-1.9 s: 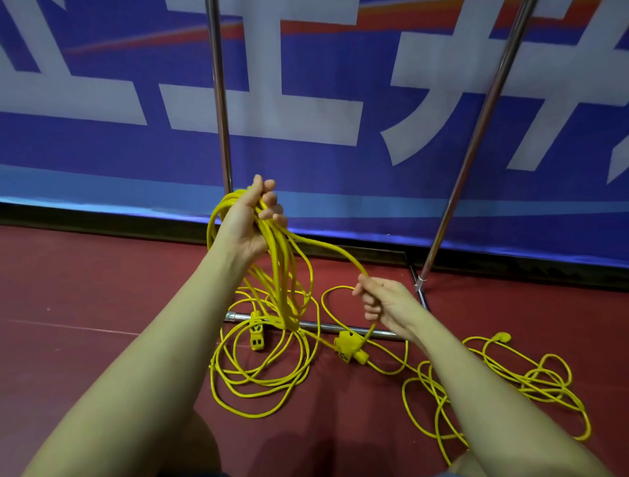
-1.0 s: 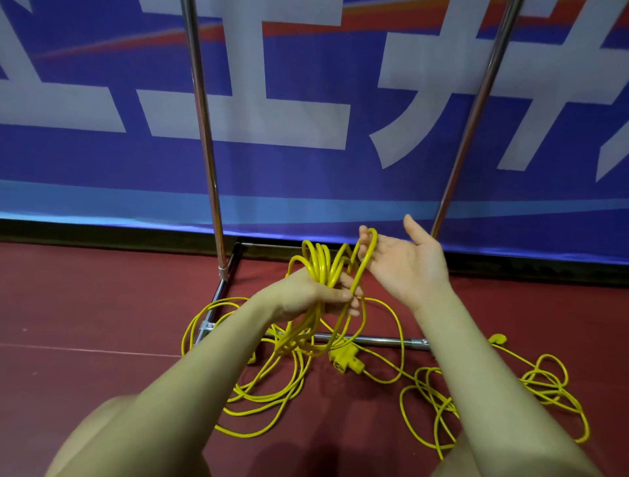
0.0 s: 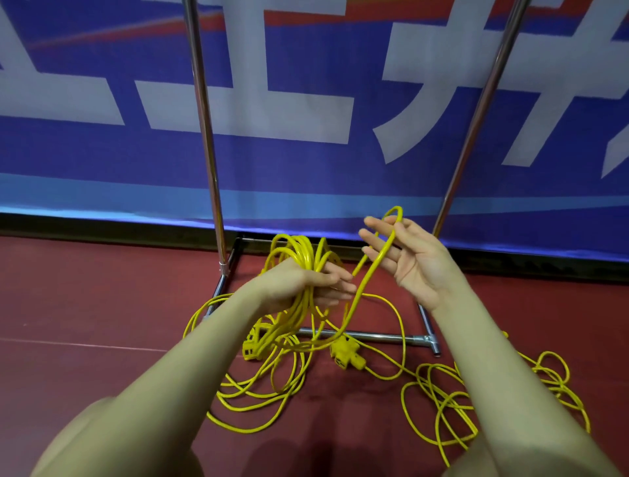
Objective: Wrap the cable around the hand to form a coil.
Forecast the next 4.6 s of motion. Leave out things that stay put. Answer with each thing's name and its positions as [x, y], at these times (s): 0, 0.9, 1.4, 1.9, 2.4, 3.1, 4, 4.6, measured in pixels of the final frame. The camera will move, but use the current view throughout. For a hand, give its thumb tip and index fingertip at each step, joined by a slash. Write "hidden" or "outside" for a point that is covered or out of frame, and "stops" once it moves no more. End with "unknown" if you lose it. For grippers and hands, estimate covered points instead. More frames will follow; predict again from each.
yellow extension cord: [300, 307] [305, 279] [287, 286] [295, 284] [287, 279] [280, 280] [287, 294] [317, 303]
left hand: [339, 278]/[351, 280] [312, 218]/[315, 211] [302, 219]/[316, 221] [292, 207]/[308, 206] [277, 199]/[287, 196] [274, 196]/[283, 196] [332, 263]/[339, 271] [356, 272]/[367, 267]
right hand: [391, 223]/[386, 221] [337, 274]/[329, 274] [329, 256]/[319, 273] [322, 267]/[327, 271] [330, 264]/[324, 279] [344, 272]/[348, 289] [397, 221]/[374, 218] [416, 210]/[382, 214]

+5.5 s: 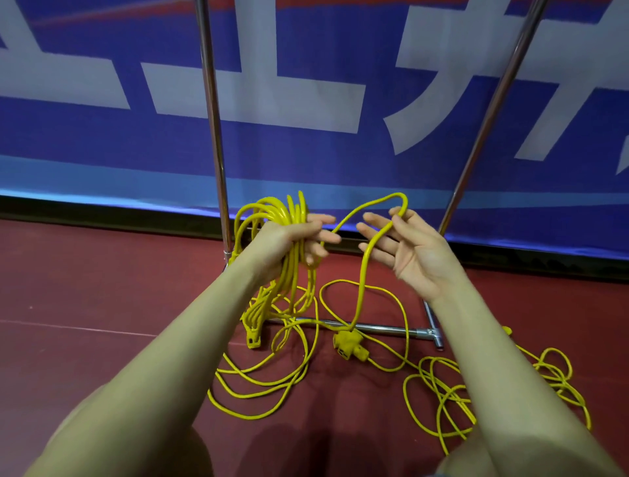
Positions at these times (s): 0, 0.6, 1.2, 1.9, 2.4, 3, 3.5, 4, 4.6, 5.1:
yellow extension cord: [289, 275] [318, 289] [291, 273] [297, 278] [296, 284] [303, 293] [294, 278] [298, 276] [293, 274] [297, 270]
left hand: [321, 223]/[335, 221] [354, 246]/[368, 245] [310, 209]/[324, 208] [311, 198]/[328, 211] [318, 207]/[327, 226] [333, 231]/[344, 238] [308, 209]/[316, 213] [304, 203]/[316, 206] [300, 198]/[309, 207] [310, 202]/[322, 205]
right hand: [390, 217]/[392, 213] [401, 210]/[408, 212] [351, 231]/[341, 237] [342, 244]/[338, 254] [357, 246]/[348, 249] [355, 232]/[360, 236] [350, 247]/[344, 261] [342, 251]/[339, 272] [346, 269]/[358, 283] [365, 248]/[388, 262]

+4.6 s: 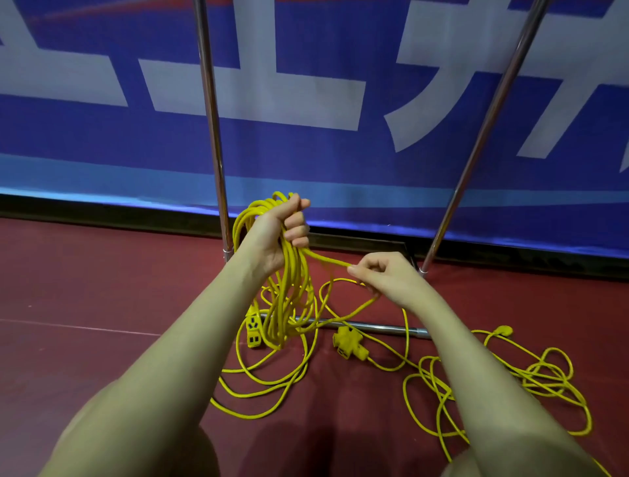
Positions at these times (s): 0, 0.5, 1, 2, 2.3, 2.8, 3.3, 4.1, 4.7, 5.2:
yellow extension cord: [292, 273] [296, 269] [306, 293] [306, 266] [295, 278] [309, 289] [332, 304] [286, 270] [280, 276] [283, 276]
left hand: [298, 197]/[307, 206] [308, 201]/[321, 204] [353, 269]/[359, 271] [295, 194]/[297, 187] [302, 211]/[311, 210] [350, 255]/[358, 260] [373, 273]/[385, 269] [308, 206]/[326, 206] [302, 211]/[314, 209] [302, 209]/[314, 211]
right hand: [345, 269]/[358, 283] [364, 247]/[388, 261] [412, 205]/[386, 214] [337, 261]/[325, 269] [369, 228]/[365, 234] [404, 216]/[406, 211] [412, 210]/[412, 209] [396, 221]/[387, 221] [419, 211]/[415, 216] [374, 246]/[367, 259]

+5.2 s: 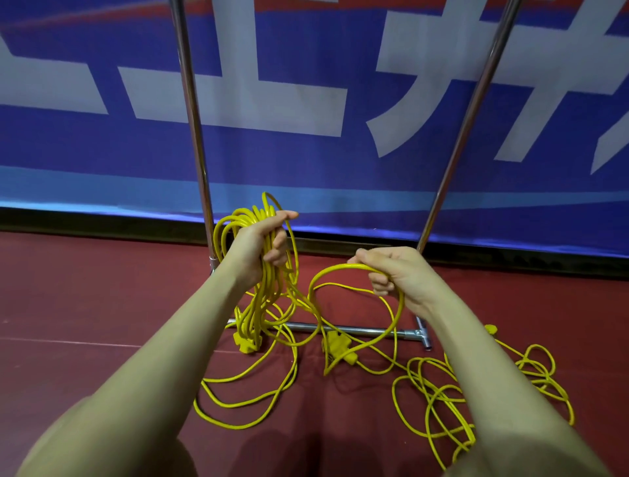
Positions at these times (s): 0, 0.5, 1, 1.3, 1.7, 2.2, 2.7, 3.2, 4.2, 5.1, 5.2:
yellow extension cord: [266, 283] [270, 283] [268, 277] [267, 274] [271, 280] [257, 286] [268, 289] [268, 283] [294, 291] [291, 265] [286, 267]
left hand: [284, 216]/[297, 218] [284, 210]/[297, 217] [273, 202]/[288, 209] [266, 198]/[279, 202] [274, 199]/[287, 207] [277, 213]/[287, 222] [295, 226]/[303, 236] [282, 211]/[294, 219] [327, 258]/[337, 264] [300, 210]/[309, 205] [294, 210]/[304, 204]
right hand: [356, 251]/[349, 264] [357, 261]/[361, 274] [355, 244]/[341, 265] [349, 280]/[347, 287] [366, 283]/[367, 280] [402, 247]/[362, 251] [411, 213]/[390, 230] [375, 262]/[393, 270] [386, 222]/[381, 218] [326, 276]/[323, 274] [319, 283]/[313, 275]

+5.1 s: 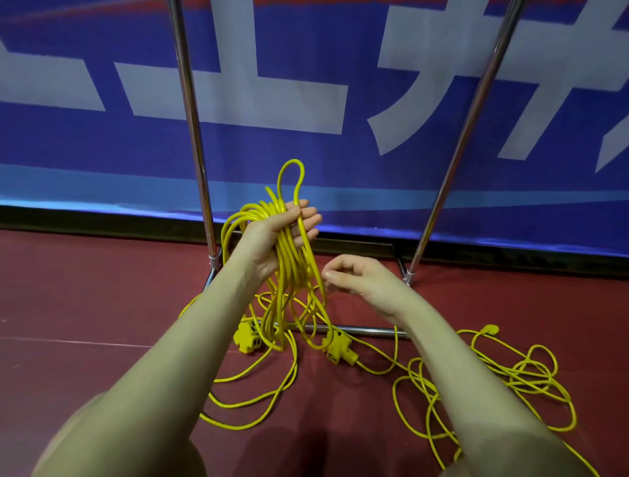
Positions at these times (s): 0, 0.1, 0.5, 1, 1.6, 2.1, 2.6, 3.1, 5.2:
yellow extension cord: [290, 266] [285, 267] [285, 269] [286, 268] [299, 261] [287, 268] [265, 284] [244, 301] [233, 300]
left hand: [299, 210]/[309, 205] [293, 209]/[303, 203] [293, 206]/[307, 205] [287, 201]/[295, 197] [289, 181]/[290, 181] [288, 176]/[293, 180] [288, 203]/[313, 209] [282, 215]/[291, 228] [253, 206]/[279, 219]
right hand: [325, 276]/[323, 275] [319, 284]/[313, 276] [318, 252]/[311, 264] [332, 260]/[331, 265] [329, 233]/[292, 269] [334, 242]/[299, 282] [294, 267]/[294, 259] [359, 227]/[346, 233] [379, 224]/[356, 243]

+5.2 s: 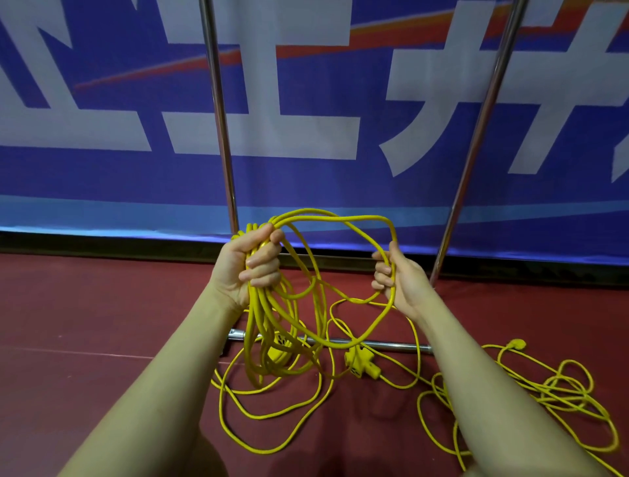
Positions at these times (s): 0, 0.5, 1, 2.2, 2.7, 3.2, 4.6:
yellow extension cord: [265, 307] [263, 304] [283, 289] [282, 290] [290, 291] [301, 290] [306, 292]
left hand: [282, 224]/[304, 234] [273, 218]/[297, 225] [281, 200]/[301, 208] [290, 209]/[309, 214] [292, 204]/[295, 215] [304, 197]/[312, 212] [320, 209]/[322, 215]
right hand: [393, 238]/[372, 256] [394, 244]/[389, 272] [376, 263]/[366, 264] [389, 261]/[384, 272] [415, 242]/[406, 264] [401, 251]/[400, 270] [361, 255]/[362, 241]

